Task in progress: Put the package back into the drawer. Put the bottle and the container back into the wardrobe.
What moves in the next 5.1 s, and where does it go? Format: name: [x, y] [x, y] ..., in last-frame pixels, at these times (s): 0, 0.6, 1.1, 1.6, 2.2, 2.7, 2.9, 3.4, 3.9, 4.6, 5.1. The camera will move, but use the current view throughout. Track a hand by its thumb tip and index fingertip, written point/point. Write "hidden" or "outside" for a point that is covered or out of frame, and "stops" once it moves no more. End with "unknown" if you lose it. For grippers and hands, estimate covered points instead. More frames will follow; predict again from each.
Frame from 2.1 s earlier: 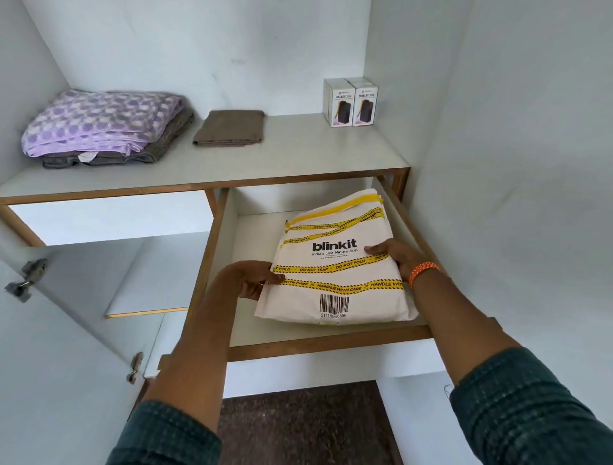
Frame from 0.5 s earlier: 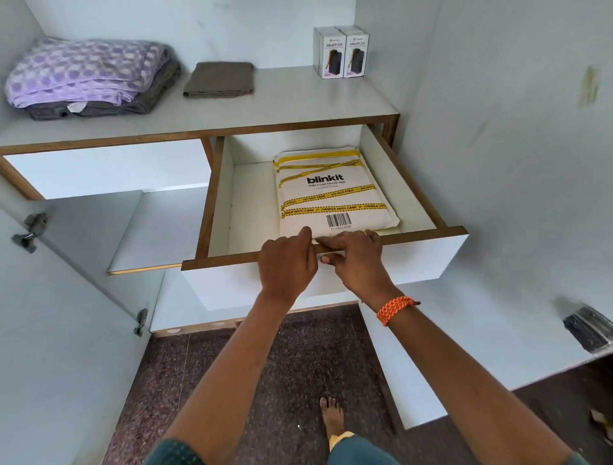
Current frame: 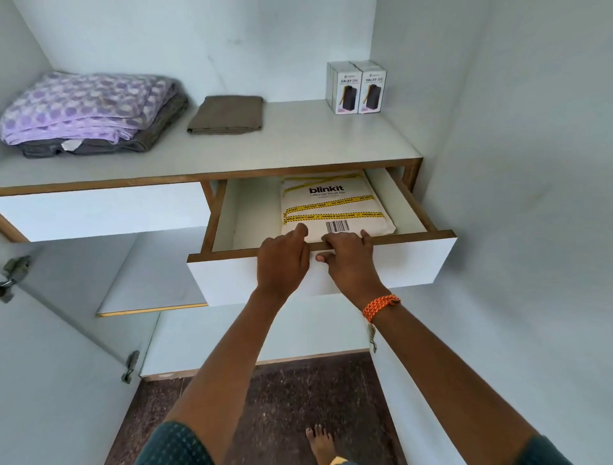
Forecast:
white drawer with wooden trim: [322, 268] [311, 199] [307, 184] [324, 176] hidden hidden hidden hidden hidden hidden hidden
left hand: [300, 233]/[300, 233] [288, 176]/[286, 164] [284, 180]/[284, 166] [255, 161]/[254, 151] outside outside outside unknown
right hand: [322, 246]/[321, 236] [307, 190]/[314, 160] [308, 181]/[312, 164] [274, 156]/[270, 148] [16, 414]/outside outside outside unknown

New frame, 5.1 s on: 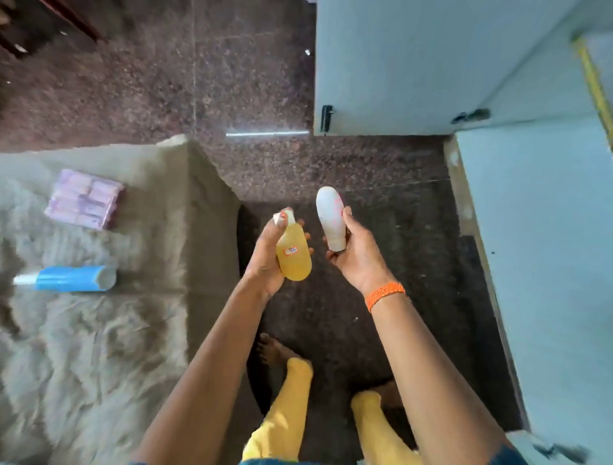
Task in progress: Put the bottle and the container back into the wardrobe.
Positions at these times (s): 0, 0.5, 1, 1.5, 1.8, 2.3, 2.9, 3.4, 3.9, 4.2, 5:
small yellow bottle: [292, 249] outside outside outside outside outside outside outside stops
small white bottle: [331, 218] outside outside outside outside outside outside outside stops
left hand: [289, 216]/[297, 213] outside outside outside outside outside outside outside outside [457, 200]/[467, 187] [44, 272]/[49, 282]
right hand: [342, 211]/[326, 216] outside outside outside outside outside outside outside outside [503, 232]/[533, 188] [98, 207]/[97, 191]

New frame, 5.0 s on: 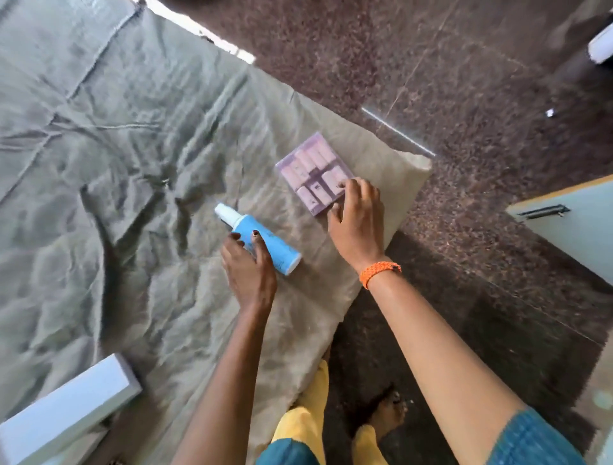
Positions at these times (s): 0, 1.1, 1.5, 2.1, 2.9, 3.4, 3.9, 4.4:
blue pump bottle: [261, 240] [584, 356] outside outside outside outside outside outside
clear pink container: [315, 174] outside outside outside outside stops
left hand: [252, 234]/[242, 238] [604, 394]/[593, 353] outside outside outside outside outside outside
right hand: [338, 207]/[343, 187] [593, 404]/outside outside outside outside outside outside outside

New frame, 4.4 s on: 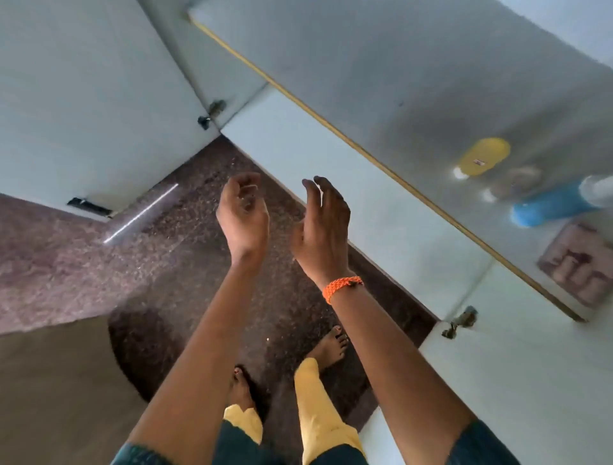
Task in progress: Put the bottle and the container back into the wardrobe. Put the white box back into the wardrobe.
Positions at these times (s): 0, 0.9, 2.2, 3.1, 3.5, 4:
white cardboard box: hidden outside outside [92, 228] [260, 125] [364, 97]
white cardboard box: hidden outside outside [37, 261] [185, 131] [265, 62]
left hand: [252, 198]/[258, 178] outside outside [102, 243]/[105, 250] [224, 143]/[217, 148] [285, 78]/[261, 86]
right hand: [304, 221]/[305, 185] outside outside [185, 206]/[201, 210] [316, 146]/[319, 157] [392, 113]/[393, 144]

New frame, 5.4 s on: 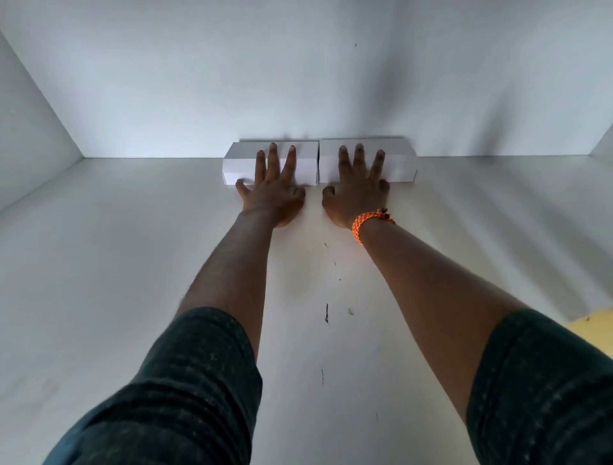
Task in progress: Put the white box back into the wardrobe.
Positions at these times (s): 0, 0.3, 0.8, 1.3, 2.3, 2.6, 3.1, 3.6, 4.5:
white cardboard box: [368, 160] [372, 155] [378, 129] stops
white cardboard box: [271, 163] [278, 156] [266, 131] stops
left hand: [298, 187]/[290, 147] [303, 178]/[301, 143] [305, 262]/[290, 202] unknown
right hand: [330, 186]/[347, 145] [338, 181]/[351, 142] [320, 258]/[345, 217] unknown

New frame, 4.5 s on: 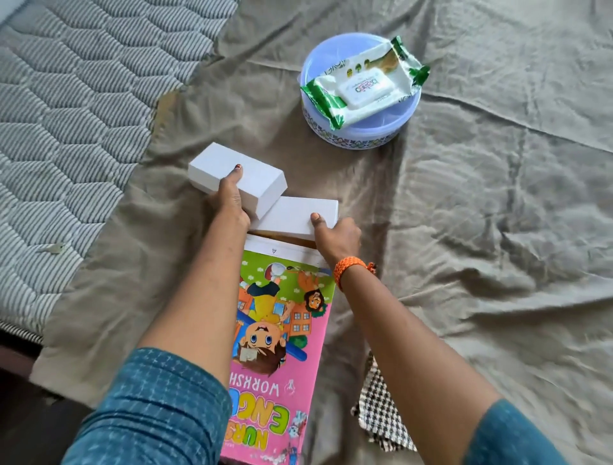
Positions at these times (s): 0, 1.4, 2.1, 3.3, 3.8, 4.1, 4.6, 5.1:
white cardboard box: [237, 179] [349, 269] outside hidden hidden hidden hidden hidden
white cardboard box: [295, 218] [507, 258] outside hidden hidden hidden hidden hidden
left hand: [245, 162]/[233, 173] [369, 266]/[360, 258] outside unknown
right hand: [325, 212]/[336, 226] [555, 293]/[533, 311] outside unknown

